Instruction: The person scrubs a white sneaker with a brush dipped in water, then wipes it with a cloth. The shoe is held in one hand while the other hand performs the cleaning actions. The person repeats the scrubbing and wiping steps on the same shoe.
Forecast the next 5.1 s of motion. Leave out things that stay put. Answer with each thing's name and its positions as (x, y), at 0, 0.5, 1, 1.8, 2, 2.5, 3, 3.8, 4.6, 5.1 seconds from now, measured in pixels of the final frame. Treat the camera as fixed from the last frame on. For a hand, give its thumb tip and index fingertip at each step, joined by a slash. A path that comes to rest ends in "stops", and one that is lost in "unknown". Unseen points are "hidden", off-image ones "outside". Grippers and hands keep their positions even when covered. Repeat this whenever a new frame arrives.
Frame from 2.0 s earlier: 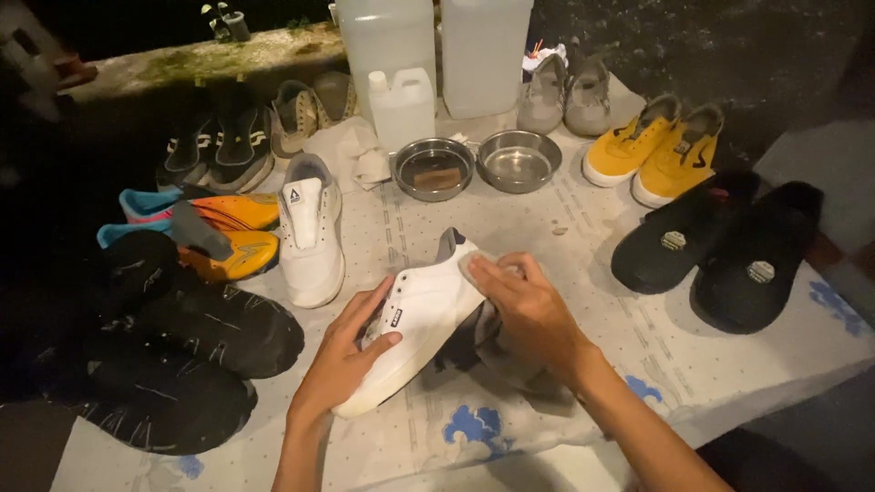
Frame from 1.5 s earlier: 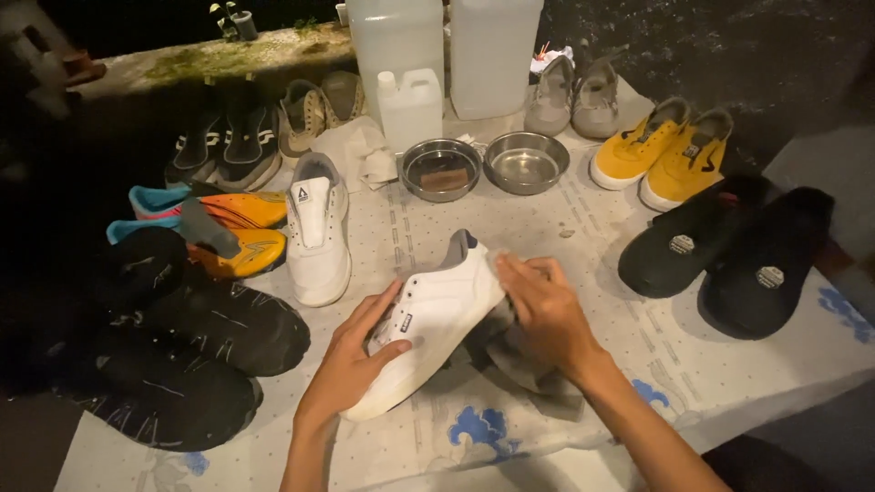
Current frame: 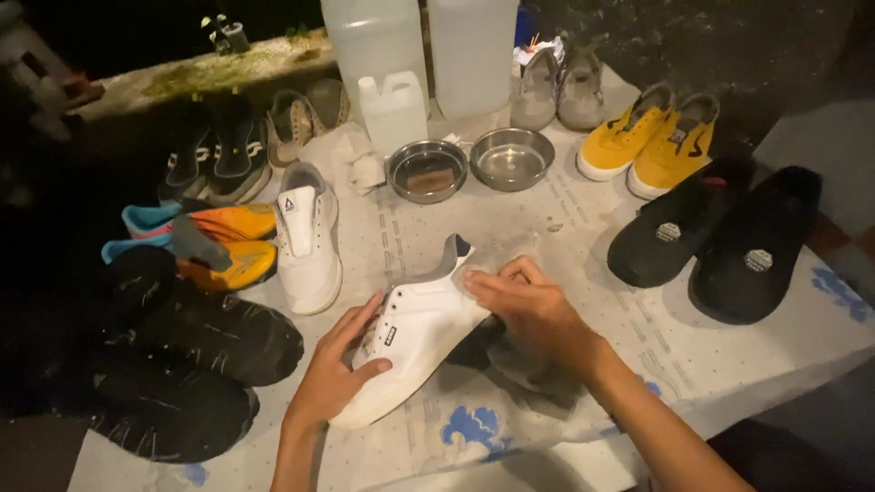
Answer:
white laceless sneaker: (416, 333) (420, 332) (413, 322) (412, 287) (414, 284) (420, 288) (412, 282) (409, 278) stops
gray cleaning cloth: (526, 361) (529, 346) (682, 336) (649, 264) stops
brown wooden shoe brush: (429, 180) (429, 180) (429, 180) (412, 175) (418, 176) (421, 170) (420, 171) (418, 112) (410, 94) (414, 78)
left hand: (392, 361)/(381, 293) (396, 360)/(387, 298) (379, 338)/(355, 272) (370, 307)/(347, 235) (373, 305)/(356, 239) (382, 304)/(368, 240) (378, 295)/(365, 235) (380, 292)/(367, 230) (385, 296)/(371, 233) (394, 342)/(383, 234)
right hand: (488, 317)/(469, 288) (493, 268)/(479, 244) (690, 260)/(683, 237) (436, 171)/(423, 154) (427, 178)/(422, 161) (432, 175)/(431, 161) (434, 177)/(430, 168) (427, 127)/(426, 103) (423, 107)/(416, 78) (424, 95)/(423, 50)

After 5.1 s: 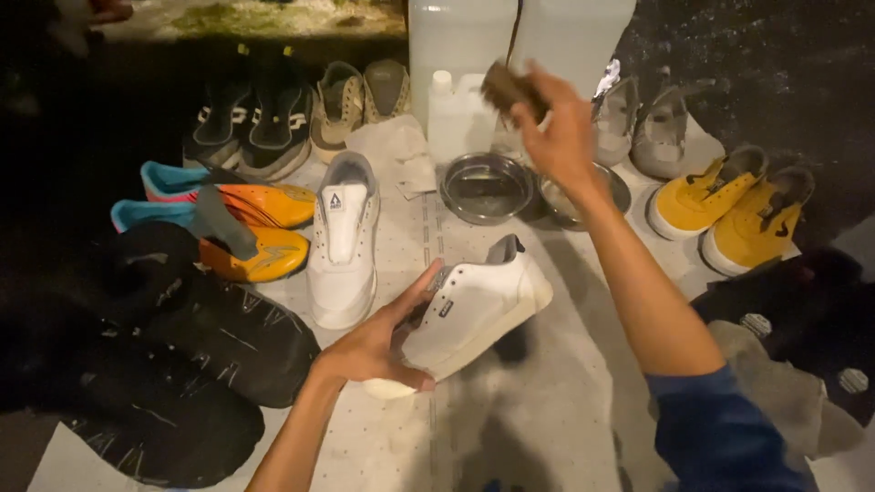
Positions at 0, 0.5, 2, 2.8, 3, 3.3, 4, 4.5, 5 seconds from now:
brown wooden shoe brush: (513, 93) (490, 153) (502, 151) (534, 95) (497, 157) (505, 152) (579, 192) (596, 162) (603, 156)
right hand: (514, 112)/(528, 63) (488, 159)/(488, 147) (501, 163)/(499, 139) (541, 112)/(555, 77) (499, 166)/(499, 142) (505, 159)/(502, 139) (583, 195)/(582, 172) (598, 170)/(606, 142) (603, 163)/(608, 139)

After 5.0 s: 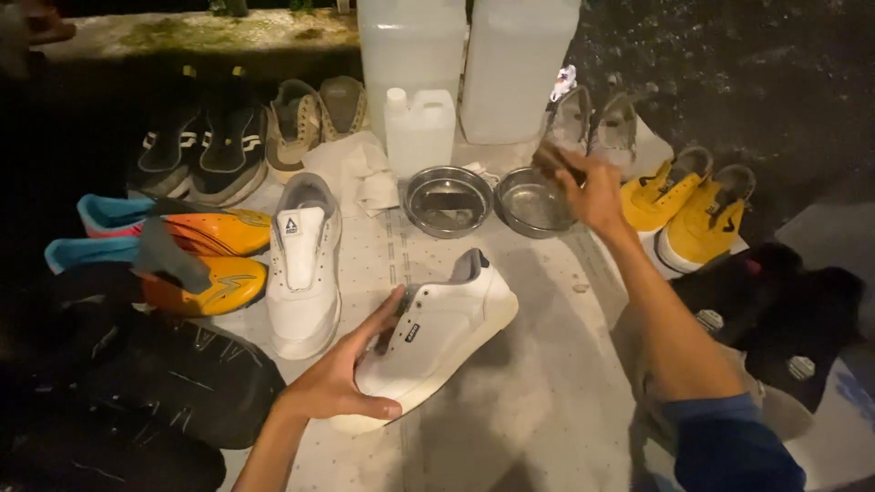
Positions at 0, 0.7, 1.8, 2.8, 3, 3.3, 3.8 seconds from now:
brown wooden shoe brush: (558, 164) (571, 116) (547, 172) (563, 157) (550, 176) (552, 182) (602, 121)
left hand: (402, 408)/(400, 287) (400, 403)/(395, 284) (402, 409)/(405, 290) (406, 421)/(409, 300) (404, 417)/(405, 298) (403, 419)/(406, 302) (397, 415)/(410, 306)
right hand: (558, 171)/(561, 147) (577, 132)/(584, 100) (549, 179)/(547, 158) (564, 166)/(563, 146) (552, 184)/(550, 174) (541, 188)/(536, 173) (606, 131)/(624, 105)

